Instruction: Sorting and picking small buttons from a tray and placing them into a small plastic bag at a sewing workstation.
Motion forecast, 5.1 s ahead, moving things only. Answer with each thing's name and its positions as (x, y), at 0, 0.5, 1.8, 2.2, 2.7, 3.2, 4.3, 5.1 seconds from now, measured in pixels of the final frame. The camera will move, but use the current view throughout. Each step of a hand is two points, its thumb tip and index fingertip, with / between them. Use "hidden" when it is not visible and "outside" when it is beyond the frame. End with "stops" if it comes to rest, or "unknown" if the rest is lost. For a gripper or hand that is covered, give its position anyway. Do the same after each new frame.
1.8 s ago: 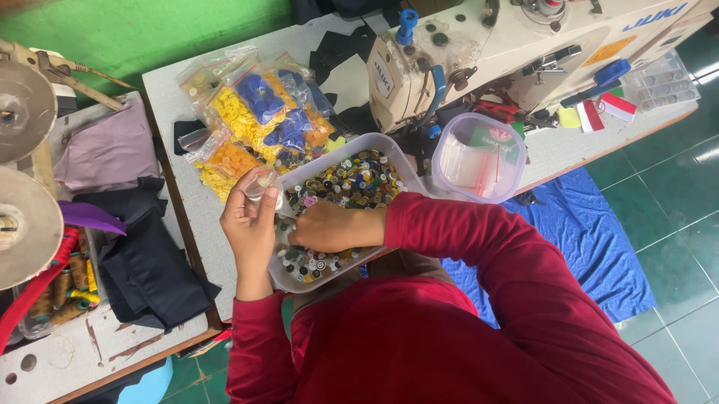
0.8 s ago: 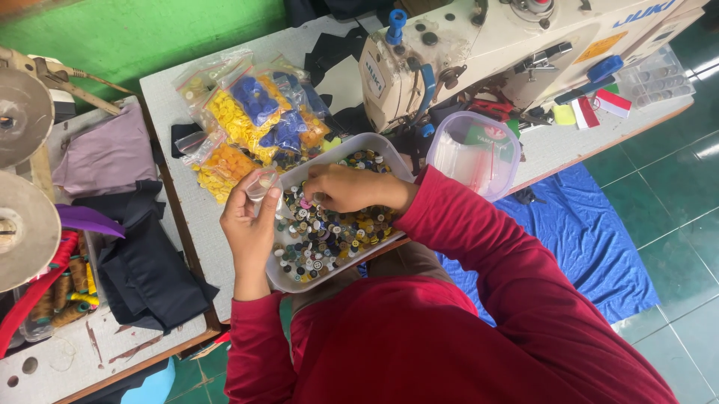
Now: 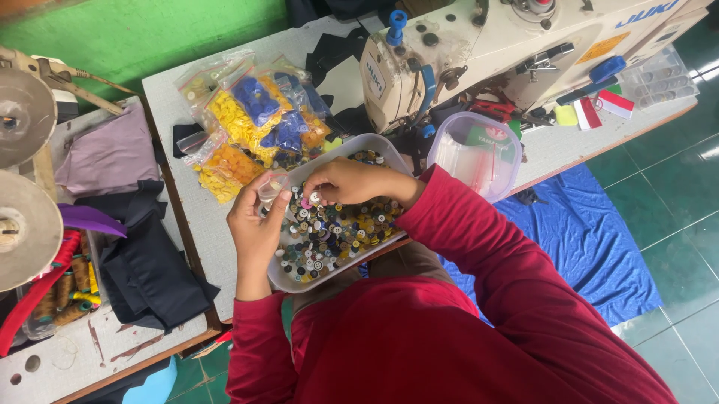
small cream button: (315, 198) (296, 178) hidden hidden hidden hidden hidden hidden
left hand: (291, 193)/(268, 172) (298, 195)/(277, 175) (278, 190)/(257, 174) (281, 190)/(260, 173) (283, 191)/(261, 174) (285, 191)/(263, 172) (297, 194)/(274, 173) (304, 198)/(284, 176)
right hand: (319, 192)/(306, 199) (294, 177)/(289, 172) (318, 210)/(316, 202) (354, 203)/(351, 200) (364, 170)/(366, 173) (351, 173)/(356, 170) (336, 174)/(334, 176) (375, 173)/(379, 176)

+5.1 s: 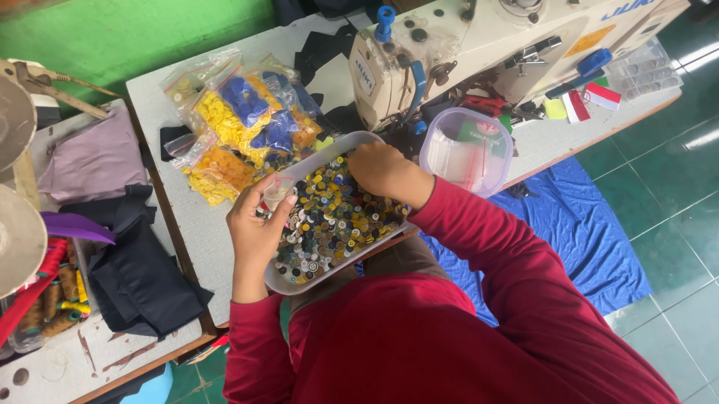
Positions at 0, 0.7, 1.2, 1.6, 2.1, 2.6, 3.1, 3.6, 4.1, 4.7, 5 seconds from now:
right hand: (366, 170)/(371, 174) (362, 170)/(360, 172) (367, 176)/(368, 175) (352, 172)/(347, 171) (346, 181)/(340, 179) (327, 185)/(316, 193) (325, 221)/(318, 226) (295, 178)/(288, 181) (389, 201)/(391, 198) (367, 197)/(358, 197) (377, 220)/(383, 210)

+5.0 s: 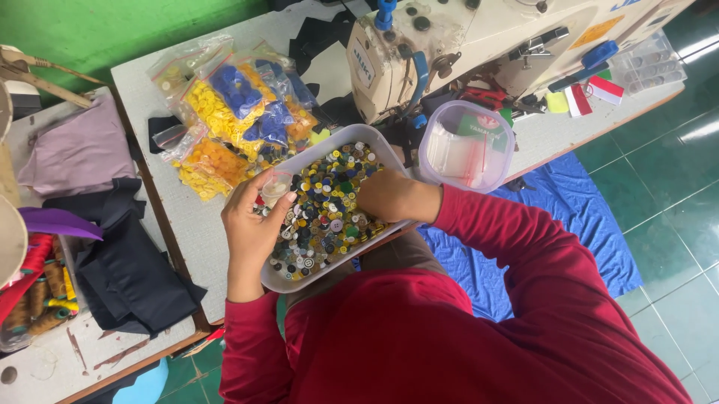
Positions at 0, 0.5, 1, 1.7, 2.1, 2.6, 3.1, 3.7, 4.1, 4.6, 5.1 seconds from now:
right hand: (373, 214)/(379, 205) (343, 190)/(346, 192) (336, 201)/(332, 204) (285, 194)/(282, 193) (350, 232)/(330, 237) (324, 194)/(315, 196) (382, 222)/(366, 189) (325, 195)/(323, 206) (326, 224)/(323, 229) (332, 227)/(328, 232) (311, 185)/(311, 187)

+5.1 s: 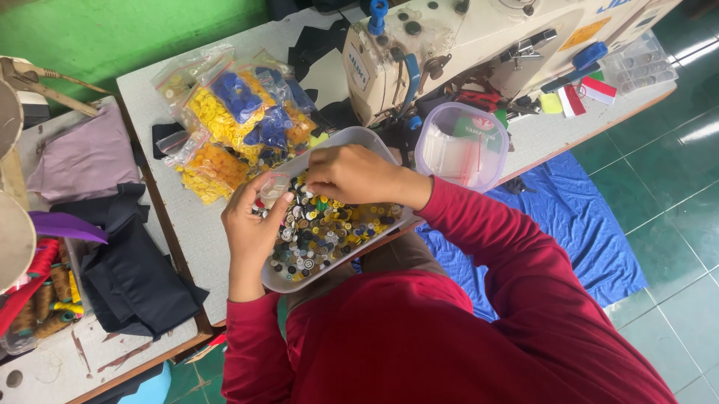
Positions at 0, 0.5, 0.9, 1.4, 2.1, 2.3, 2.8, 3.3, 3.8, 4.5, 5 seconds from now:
small clear plastic bag with cream buttons: (273, 189) (275, 188) (270, 188) (257, 184) stops
left hand: (292, 194)/(270, 172) (290, 193)/(270, 174) (288, 191)/(266, 170) (274, 188)/(252, 170) (277, 189)/(254, 171) (278, 188)/(255, 171) (278, 189)/(255, 171) (277, 188)/(254, 170) (274, 189)/(253, 171) stops
right hand: (311, 186)/(310, 188) (301, 165)/(299, 166) (331, 177)/(313, 185) (345, 220)/(323, 231) (345, 187)/(320, 182) (341, 160)/(319, 165) (356, 210)/(367, 194) (316, 204)/(304, 194) (321, 204)/(310, 210) (328, 202)/(319, 203) (317, 194)/(313, 201)

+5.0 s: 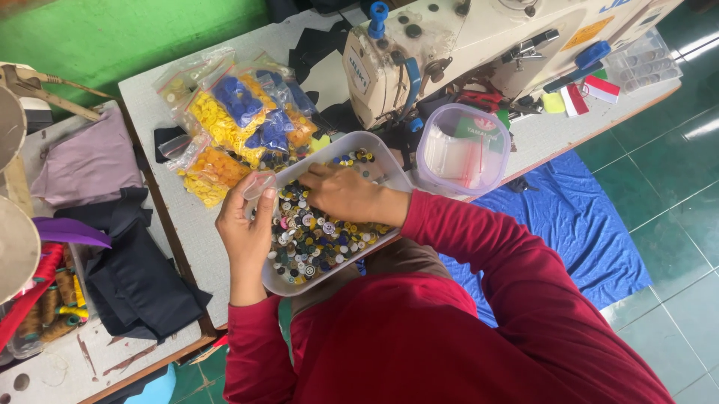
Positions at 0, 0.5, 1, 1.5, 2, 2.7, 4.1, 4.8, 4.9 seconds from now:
small clear plastic bag with cream buttons: (258, 185) (252, 184) (282, 188) (303, 185) (271, 186) (282, 195) (290, 212) (312, 202) (313, 201)
left hand: (271, 189)/(252, 172) (253, 192)/(237, 172) (257, 186)/(241, 159) (282, 185)/(294, 175) (246, 187)/(256, 171) (262, 190)/(273, 176) (297, 217)/(284, 177) (295, 195)/(302, 185) (291, 191)/(301, 178)
right hand: (318, 195)/(314, 202) (313, 183)/(305, 186) (291, 181)/(281, 160) (298, 183)/(300, 175) (331, 233)/(328, 230) (284, 187)/(280, 188) (294, 192)/(288, 196) (304, 191)/(283, 178) (311, 190)/(294, 175)

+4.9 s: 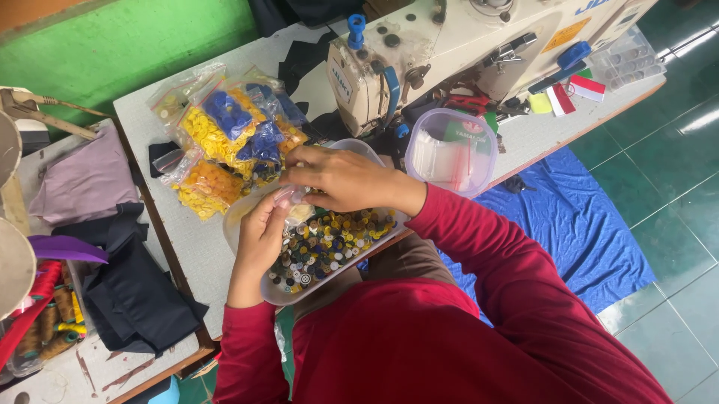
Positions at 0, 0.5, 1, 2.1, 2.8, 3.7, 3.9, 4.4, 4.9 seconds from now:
small clear plastic bag with cream buttons: (295, 206) (333, 182) (339, 175) stops
small empty clear zip bag: hidden hidden hidden (450, 148) (297, 225) (296, 231) (292, 230) (279, 217) (278, 219)
left hand: (283, 199)/(293, 185) (314, 222)/(305, 197) (311, 223)/(305, 199) (296, 232)/(286, 210) (287, 239)/(285, 230) (290, 222)/(290, 222) (285, 219)/(284, 222) (286, 222)/(280, 229) (282, 221)/(277, 228)
right hand: (301, 197)/(284, 183) (336, 172)/(324, 172) (396, 172)/(391, 174) (453, 130)/(446, 130) (302, 233)/(281, 197) (298, 219)/(280, 203) (297, 218)/(284, 211) (295, 214)/(290, 206) (291, 227)/(292, 223)

